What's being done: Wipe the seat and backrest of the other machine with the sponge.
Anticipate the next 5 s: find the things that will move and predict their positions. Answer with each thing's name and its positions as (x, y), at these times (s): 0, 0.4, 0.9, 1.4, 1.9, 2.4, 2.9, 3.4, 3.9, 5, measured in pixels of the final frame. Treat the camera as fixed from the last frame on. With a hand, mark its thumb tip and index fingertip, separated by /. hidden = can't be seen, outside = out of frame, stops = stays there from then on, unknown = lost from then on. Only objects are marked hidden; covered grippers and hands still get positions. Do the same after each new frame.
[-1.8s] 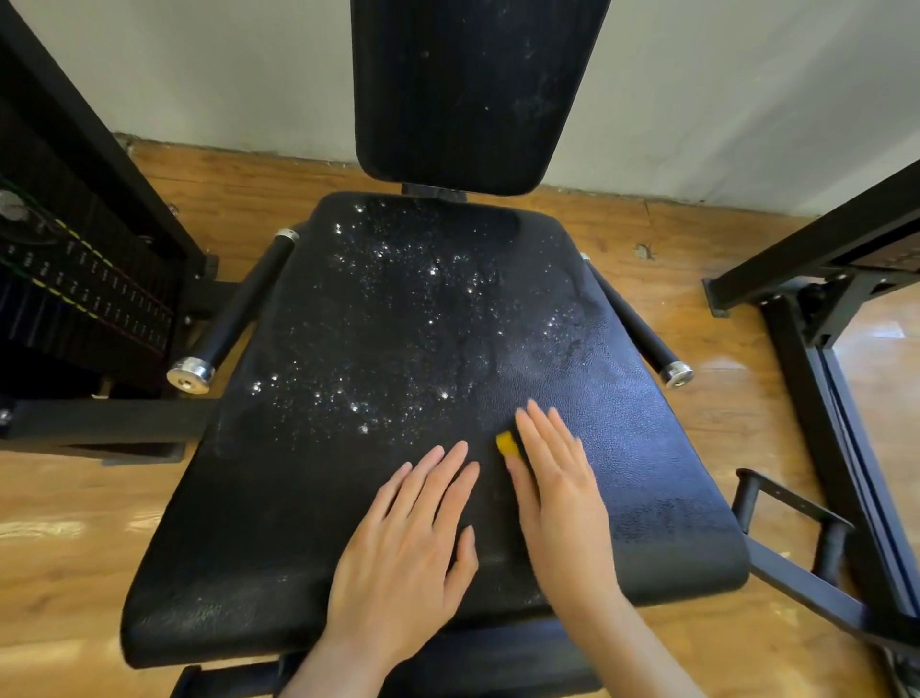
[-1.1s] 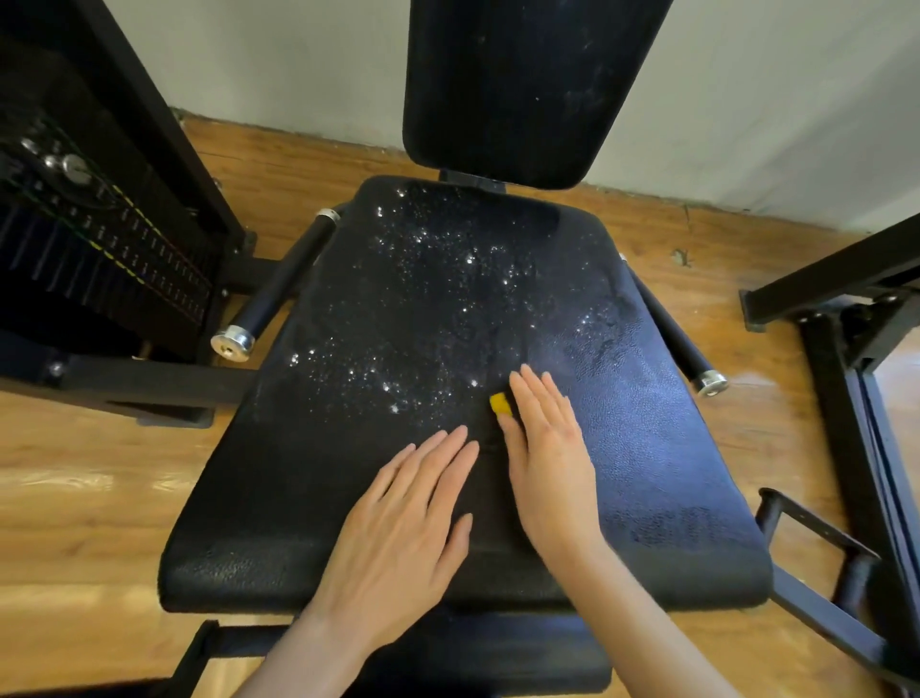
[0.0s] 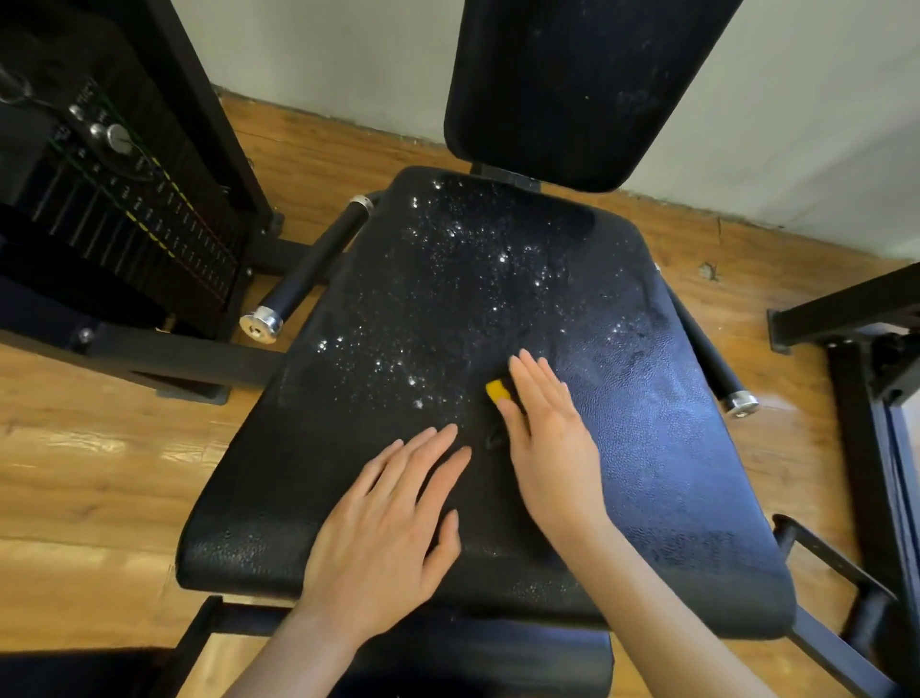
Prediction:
small yellow sponge: (499, 391) (484, 421) (482, 366) (478, 375) (441, 372) (433, 436) (403, 360) (383, 414) (377, 355) (329, 405)
left hand: (448, 512)/(456, 455) (449, 513)/(455, 457) (449, 506)/(456, 453) (387, 502)/(398, 453) (389, 502)/(400, 453) (388, 506)/(400, 453) (336, 489)/(349, 443) (336, 493)/(353, 444) (337, 492)/(354, 444) (318, 499)/(311, 446)
right hand: (501, 394)/(514, 355) (485, 422)/(496, 382) (480, 371)/(493, 336) (479, 378)/(493, 342) (442, 380)/(455, 339) (436, 446)/(444, 402) (404, 367)/(416, 333) (388, 421)/(397, 378) (376, 355)/(394, 319) (331, 413)/(335, 370)

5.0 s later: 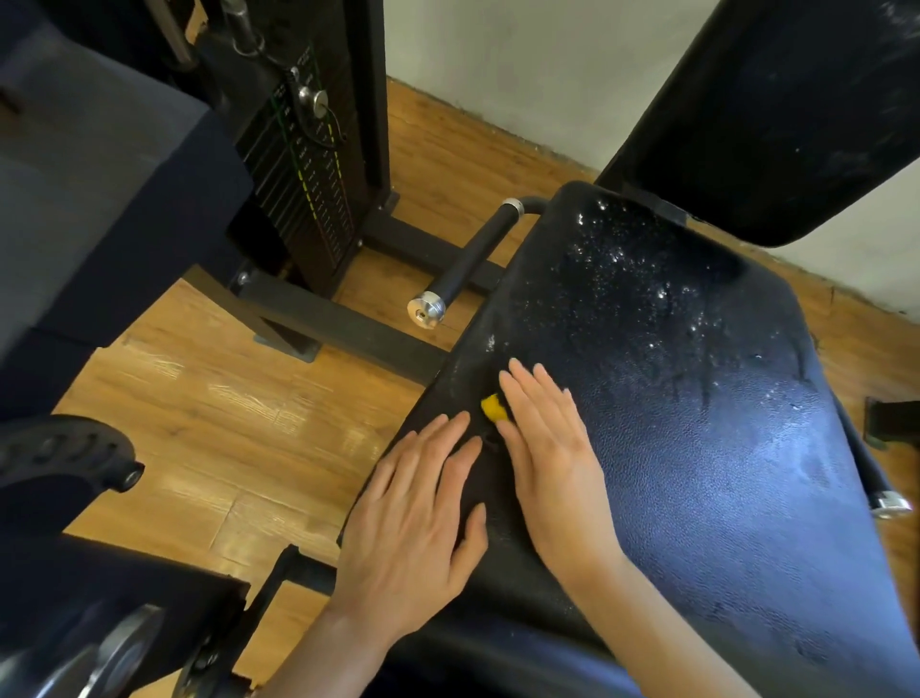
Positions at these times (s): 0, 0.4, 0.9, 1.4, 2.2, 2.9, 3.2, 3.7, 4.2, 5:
small yellow sponge: (496, 409) (519, 367) (426, 375) (444, 389) (477, 338) (522, 312) (506, 290) (515, 312) (568, 319) (541, 312)
left hand: (474, 498)/(465, 442) (476, 499)/(470, 444) (475, 501)/(473, 447) (475, 507)/(477, 449) (488, 477)/(481, 418) (507, 435)/(499, 379) stops
right hand: (502, 418)/(504, 375) (521, 371)/(527, 331) (432, 373)/(413, 342) (453, 394)/(430, 362) (486, 331)/(472, 313) (527, 311)/(530, 282) (511, 291)/(512, 262) (520, 317)/(525, 281) (572, 318)/(582, 292) (553, 319)/(556, 285)

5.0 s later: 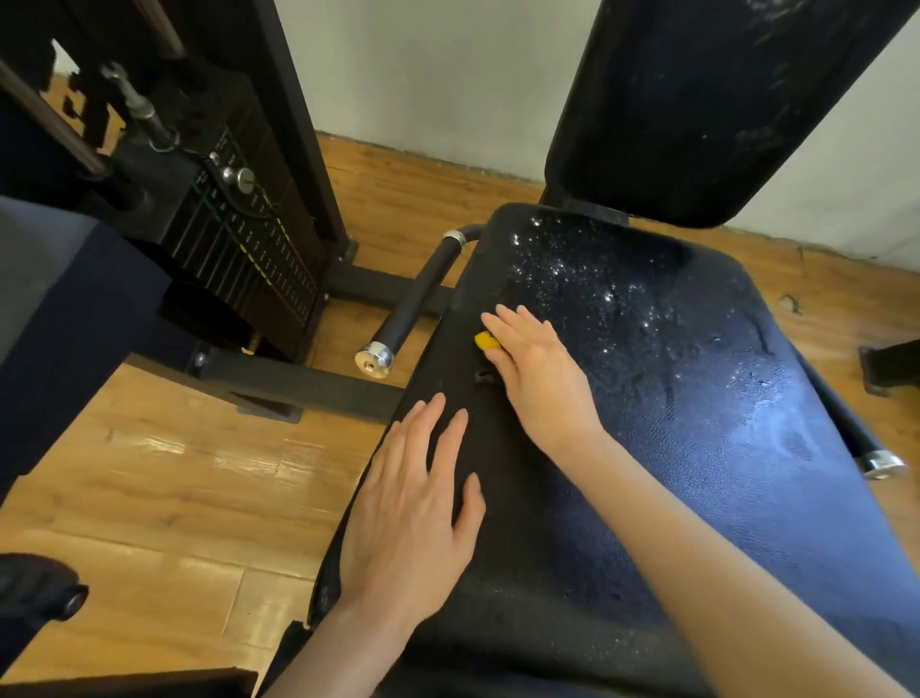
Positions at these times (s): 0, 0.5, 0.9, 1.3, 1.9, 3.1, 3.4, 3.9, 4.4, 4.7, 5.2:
small yellow sponge: (487, 341) (523, 350) (510, 338) (539, 347) (568, 410) (555, 348) (599, 398) (613, 365) (606, 389) (602, 344) (647, 371)
left hand: (466, 477)/(452, 417) (526, 454)/(512, 399) (528, 451)/(511, 397) (528, 450)/(511, 397) (528, 453)/(517, 396) (568, 423)/(553, 371) (569, 427)/(554, 374) (575, 425)/(562, 374) (572, 431)/(562, 378) (580, 430)/(567, 377) (588, 432)/(575, 380)
right hand: (498, 346)/(497, 312) (529, 356)/(525, 329) (517, 343)/(508, 319) (542, 343)/(543, 308) (579, 422)/(575, 387) (568, 345)/(563, 318) (605, 409)/(609, 372) (616, 371)/(623, 340) (611, 395)/(616, 361) (610, 341)/(614, 317) (653, 377)/(662, 352)

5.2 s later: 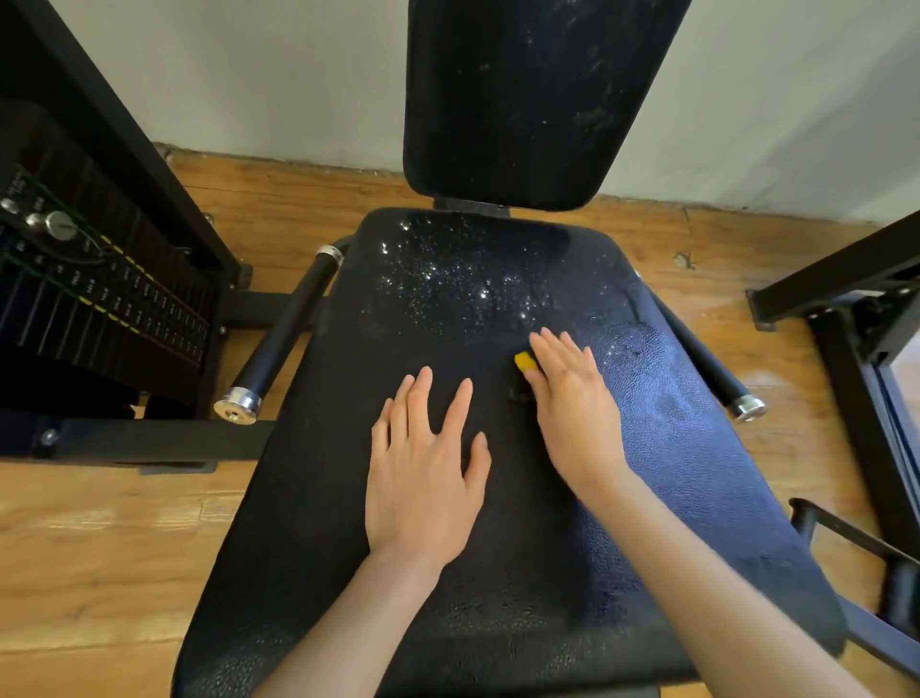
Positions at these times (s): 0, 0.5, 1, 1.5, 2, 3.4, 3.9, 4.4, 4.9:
small yellow sponge: (526, 363) (558, 420) (528, 357) (576, 350) (609, 425) (634, 366) (652, 392) (670, 324) (673, 380)
left hand: (471, 438)/(455, 385) (469, 435)/(453, 385) (513, 419)/(503, 374) (525, 416)/(511, 371) (537, 414)/(519, 372) (596, 406)/(589, 364) (612, 394)/(602, 357) (616, 394)/(611, 354) (617, 393)/(611, 355)
right hand: (530, 368)/(538, 340) (562, 429)/(563, 396) (539, 356)/(534, 335) (581, 356)/(580, 328) (610, 437)/(610, 398) (640, 379)/(644, 343) (656, 407)/(662, 371) (674, 325)/(674, 310) (675, 392)/(685, 353)

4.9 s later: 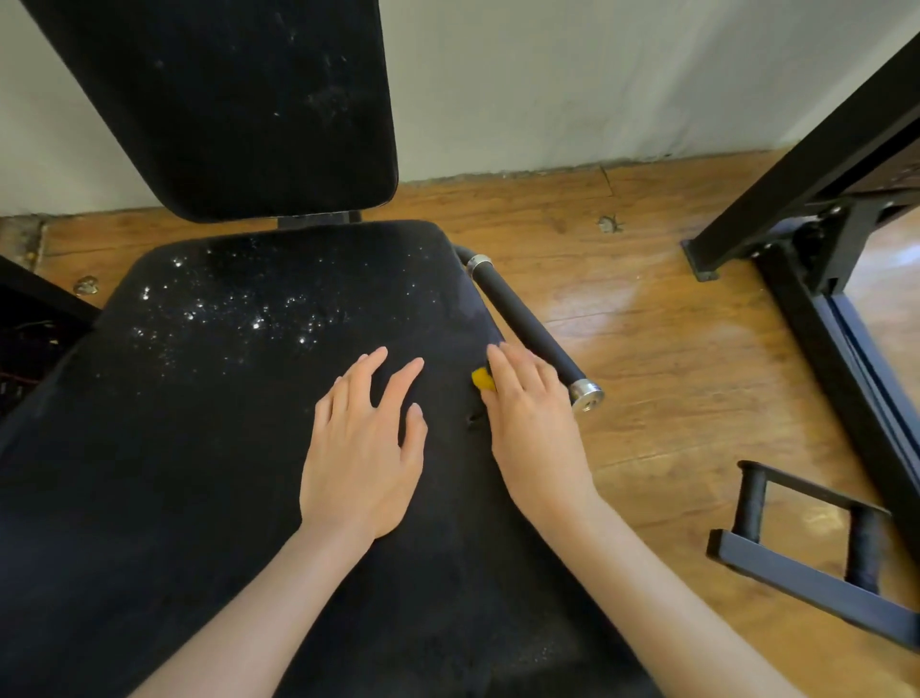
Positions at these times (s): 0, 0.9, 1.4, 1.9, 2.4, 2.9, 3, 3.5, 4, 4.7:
small yellow sponge: (484, 380) (475, 344) (409, 317) (444, 335) (444, 305) (435, 322) (401, 298) (385, 357) (327, 306) (312, 303)
left hand: (407, 411)/(408, 365) (413, 400)/(410, 354) (414, 399)/(409, 354) (408, 403)/(408, 362) (405, 405)/(405, 366) (404, 405)/(392, 370) (396, 404)/(381, 370) (320, 389)/(304, 363) stops
right hand: (487, 394)/(495, 346) (479, 342)/(462, 306) (419, 322)/(391, 286) (454, 337)/(427, 300) (448, 311)/(434, 272) (436, 325)/(414, 291) (407, 302)/(392, 259) (395, 370)/(375, 323) (335, 312)/(323, 276) (324, 312)/(307, 278)

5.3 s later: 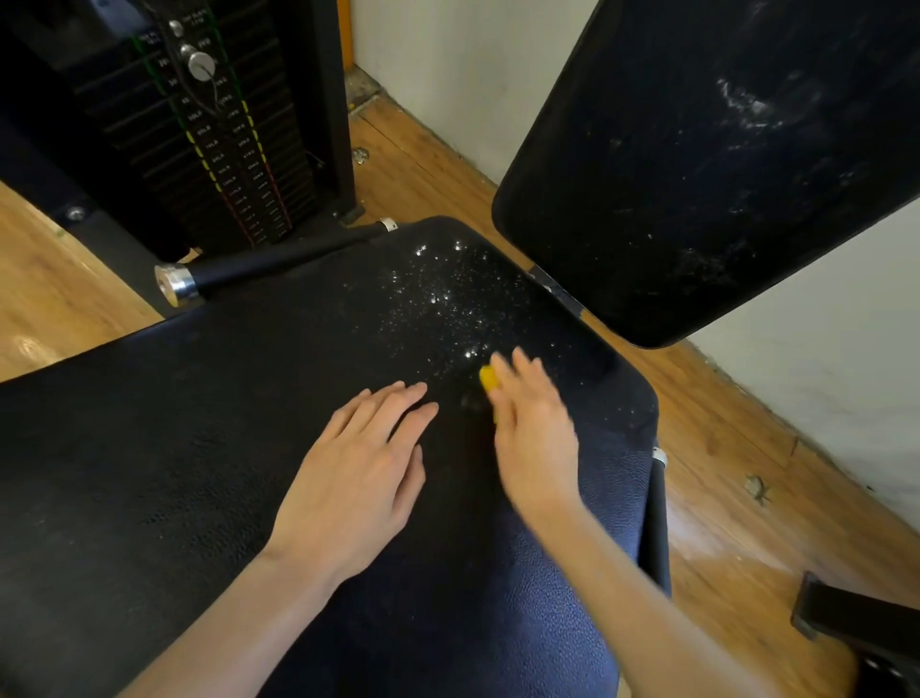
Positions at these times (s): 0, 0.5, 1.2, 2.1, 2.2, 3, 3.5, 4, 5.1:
small yellow sponge: (490, 379) (478, 375) (469, 371) (446, 358) (462, 407) (460, 348) (460, 358) (409, 319) (383, 289)
left hand: (413, 455)/(427, 409) (414, 455)/(428, 412) (416, 459)/(432, 412) (408, 448)/(420, 410) (408, 456)/(420, 414) (376, 443)/(389, 400) (379, 446)/(393, 401) (379, 441)/(395, 402) (378, 438)/(393, 399)
right hand: (499, 390)/(499, 353) (483, 384)/(487, 341) (473, 389)/(477, 343) (458, 378)/(451, 332) (472, 430)/(456, 383) (461, 367)/(465, 323) (466, 374)/(461, 331) (417, 330)/(407, 295) (399, 296)/(382, 267)

